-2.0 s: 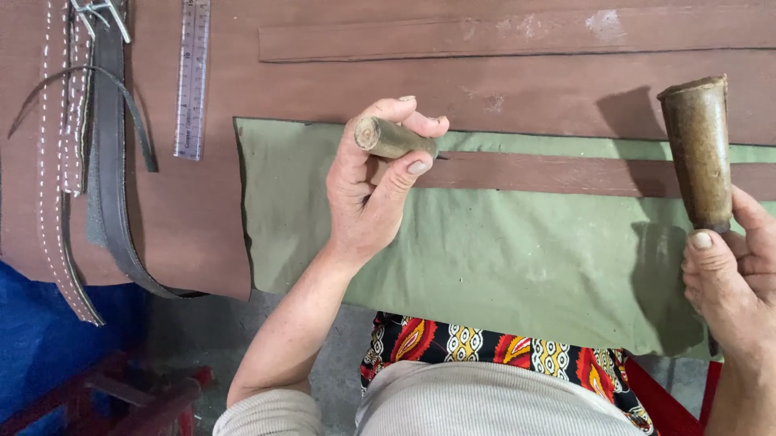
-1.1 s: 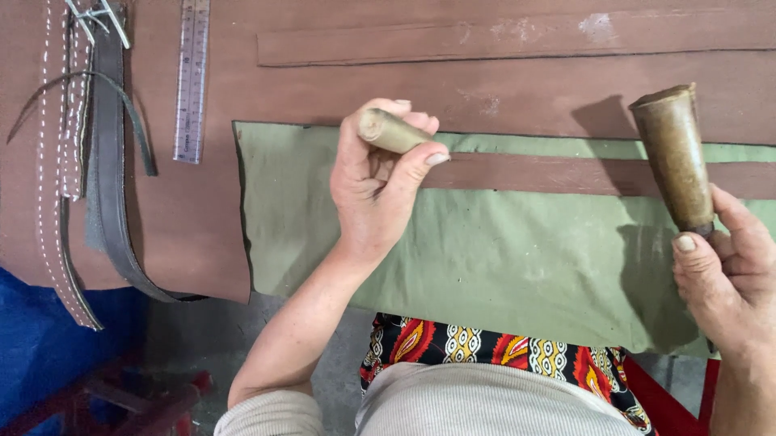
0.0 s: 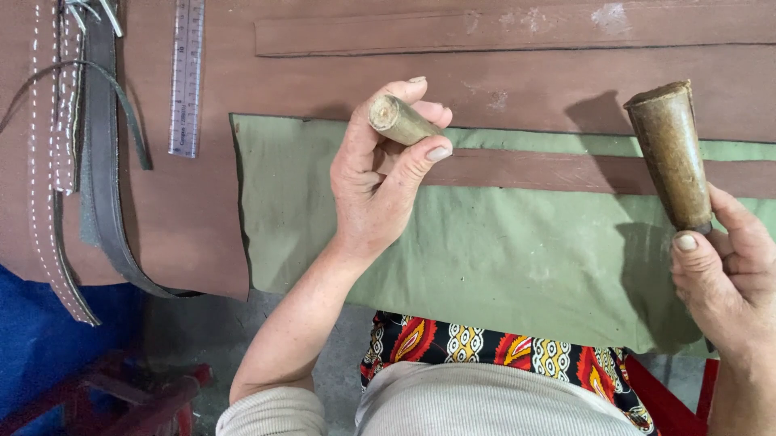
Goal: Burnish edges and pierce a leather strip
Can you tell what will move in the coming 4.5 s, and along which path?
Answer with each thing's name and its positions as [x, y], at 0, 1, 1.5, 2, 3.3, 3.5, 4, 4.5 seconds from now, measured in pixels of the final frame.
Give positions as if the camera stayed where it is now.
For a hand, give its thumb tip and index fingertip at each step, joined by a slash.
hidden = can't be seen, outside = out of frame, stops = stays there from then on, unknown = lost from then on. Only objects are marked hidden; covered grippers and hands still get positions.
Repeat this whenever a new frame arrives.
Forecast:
awl with pale wooden handle: [411, 127] [456, 147] [451, 140] [434, 132] [371, 113] [315, 91] [384, 112] [391, 113]
chisel with thick brown wooden handle: [683, 194] [518, 134] [481, 102] [591, 207] [582, 215] [582, 215] [630, 221] [632, 215]
left hand: [441, 142]/[417, 93] [486, 164]/[454, 160] [481, 161]/[458, 145] [452, 157]/[448, 115] [370, 105]/[358, 76] [318, 78]/[298, 70] [390, 114]/[360, 48] [397, 115]/[365, 46]
right hand: [686, 238]/[689, 179] [587, 191]/[567, 93] [601, 201]/[578, 63] [629, 272]/[625, 196] [619, 272]/[612, 209] [619, 272]/[613, 212] [654, 278]/[665, 214] [654, 272]/[663, 206]

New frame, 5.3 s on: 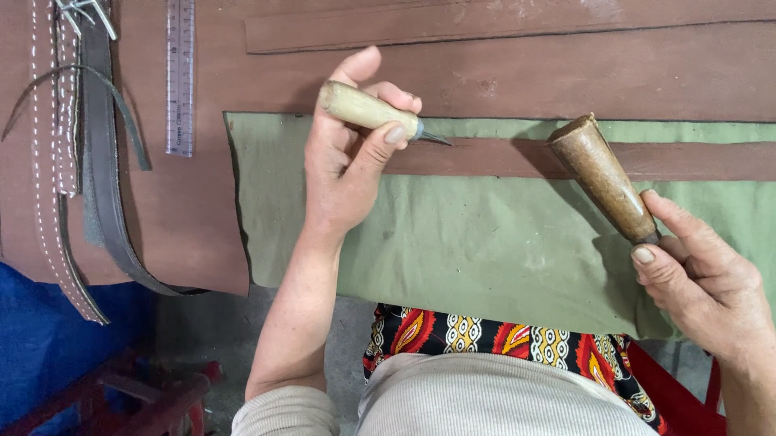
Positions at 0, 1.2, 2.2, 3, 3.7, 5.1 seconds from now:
awl with pale wooden handle: [382, 117] [458, 139] [383, 117] [374, 121] [358, 129] [385, 143]
chisel with thick brown wooden handle: [622, 206] [545, 99] [588, 212] stops
left hand: [397, 125]/[373, 63] [474, 160]/[471, 124] [430, 127]/[376, 122] [421, 131]/[389, 106] [373, 130]/[346, 80] [411, 150]/[407, 155]
right hand: [645, 261]/[653, 195] [632, 181]/[616, 73] [621, 270]/[618, 204] stops

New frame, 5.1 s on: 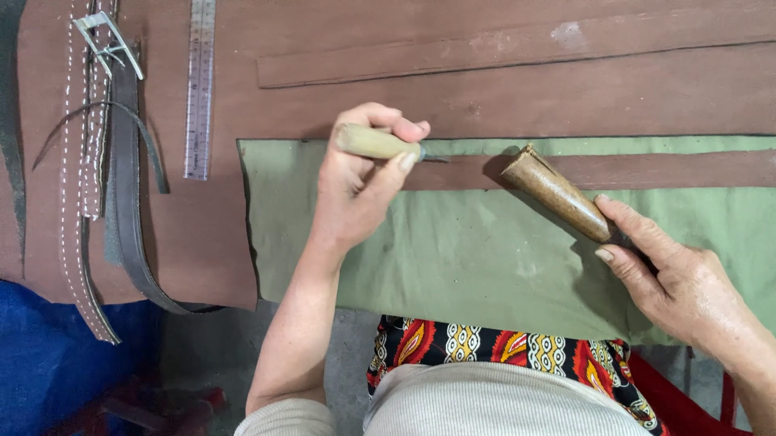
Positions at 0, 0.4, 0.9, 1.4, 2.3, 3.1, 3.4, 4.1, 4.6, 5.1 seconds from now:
awl with pale wooden handle: [386, 147] [432, 146] [447, 151] [448, 154] [414, 115] [399, 122] [391, 118] [336, 105] [362, 145] [356, 157]
chisel with thick brown wooden handle: [580, 212] [598, 149] [512, 113] [479, 132] [576, 204] [586, 202] [586, 200] [586, 204] [535, 212] [510, 209]
long brown leather strip: [582, 172] [582, 172] [582, 172] [582, 172] [582, 172] [582, 172] [582, 172] [603, 181] [540, 171] [521, 176]
left hand: [409, 153]/[406, 156] [447, 169]/[458, 130] [463, 168]/[457, 168] [462, 167]/[445, 164] [452, 141]/[415, 118] [429, 132]/[418, 101] [427, 131]/[393, 81] [342, 110]/[306, 62] [401, 165]/[360, 135] [396, 176]/[356, 143]
right hand: [611, 263]/[608, 204] [639, 211]/[653, 130] [573, 225]/[599, 63] [543, 191]/[514, 97] [600, 253]/[605, 198] [610, 251]/[616, 195] [610, 249]/[616, 193] [611, 255]/[616, 197] [571, 264]/[566, 203] [545, 256]/[537, 200]

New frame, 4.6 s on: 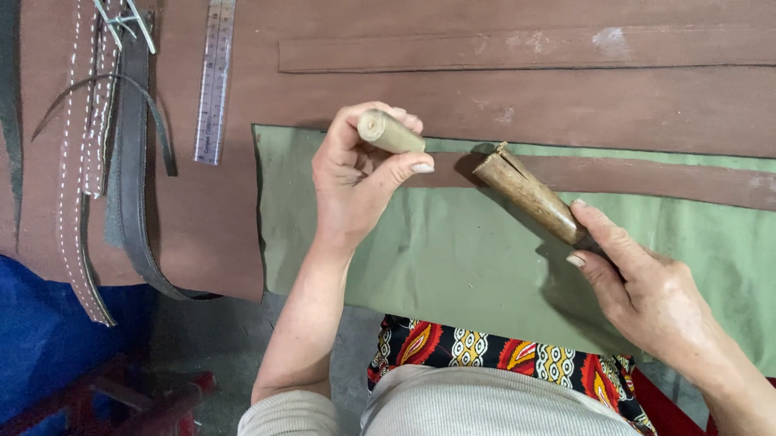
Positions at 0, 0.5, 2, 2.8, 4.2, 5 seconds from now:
awl with pale wooden handle: [395, 136] [389, 148] [355, 134] [371, 149] [375, 161] [336, 132]
chisel with thick brown wooden handle: [553, 216] [530, 211] [504, 194] [510, 184] [492, 230] [499, 209]
long brown leather strip: [582, 174] [571, 182] [586, 191] [593, 206] [570, 224] [572, 209]
left hand: [432, 159]/[395, 126] [427, 170]/[391, 133] [362, 141]/[341, 92] [406, 171]/[386, 135] [389, 178]/[375, 136] [312, 120]/[308, 103]
right hand: [585, 269]/[585, 208] [560, 260]/[558, 203] [533, 246]/[531, 186] [538, 229]/[538, 175] [532, 277]/[515, 214] [528, 247]/[514, 194]

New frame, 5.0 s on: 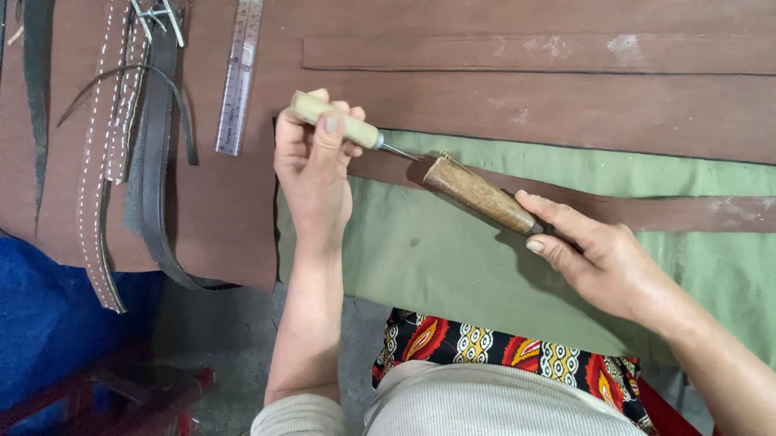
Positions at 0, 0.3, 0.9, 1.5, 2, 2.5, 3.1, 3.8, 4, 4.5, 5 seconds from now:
awl with pale wooden handle: [352, 128] [401, 139] [480, 159] [508, 125] [499, 123] [513, 108] [510, 184] [510, 153] [488, 200] [511, 201] [520, 160]
chisel with thick brown wooden handle: [507, 211] [526, 246] [523, 226] stops
long brown leather strip: [582, 206] [582, 206] [479, 185] [548, 195] [495, 186] [512, 188] [446, 177] [482, 176] [469, 172] [499, 177] [493, 179]
left hand: [330, 116]/[326, 100] [432, 169]/[420, 153] [418, 173]/[416, 152] [421, 176]/[418, 154] [423, 174]/[422, 156] [427, 177]/[422, 150] [413, 166]/[418, 165] stops
right hand: [535, 248]/[523, 197] [578, 267]/[568, 237] [502, 183]/[490, 146] [542, 108]/[547, 89] [456, 145]/[462, 127] [489, 115]/[498, 106] [475, 200]/[475, 207] [488, 159]/[516, 140] [480, 212]/[475, 197] [509, 222]/[511, 217] [514, 176]/[544, 149]

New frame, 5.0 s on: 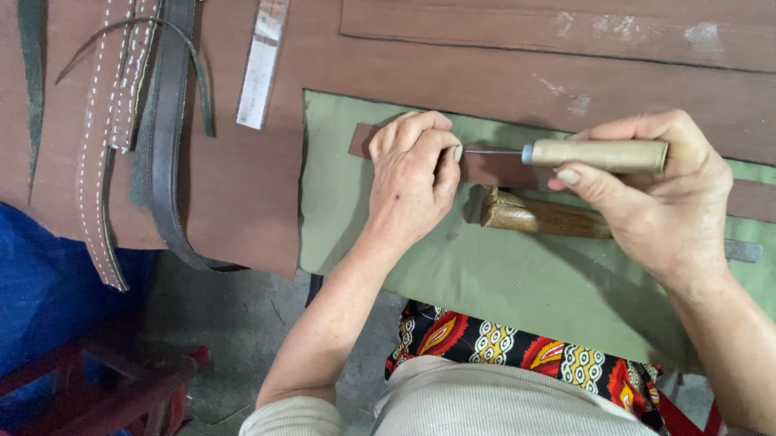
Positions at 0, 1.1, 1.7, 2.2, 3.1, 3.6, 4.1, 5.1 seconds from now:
awl with pale wooden handle: [572, 154] [624, 179] [632, 151] [567, 80] [561, 81] [503, 103] [452, 120] [462, 138]
chisel with thick brown wooden handle: [576, 222] [576, 222] [576, 222] [576, 222] [576, 222] [576, 222] [573, 235] [511, 126]
long brown leather strip: [533, 173] [578, 156] [545, 151] [562, 158] [563, 158] [492, 160] stops
left hand: [450, 151]/[454, 154] [447, 146]/[447, 142] [416, 142]/[430, 138] [433, 153]/[431, 135] [435, 156]/[430, 132] [453, 156]/[440, 98] [477, 149]/[460, 104] [486, 151]/[451, 157]
right hand: [563, 171]/[602, 144] [652, 215]/[637, 219] [610, 161]/[634, 130] [570, 53]/[590, 75] [558, 61]/[582, 75] [473, 125]/[496, 104] [557, 262]/[571, 208] [538, 184]/[545, 82]

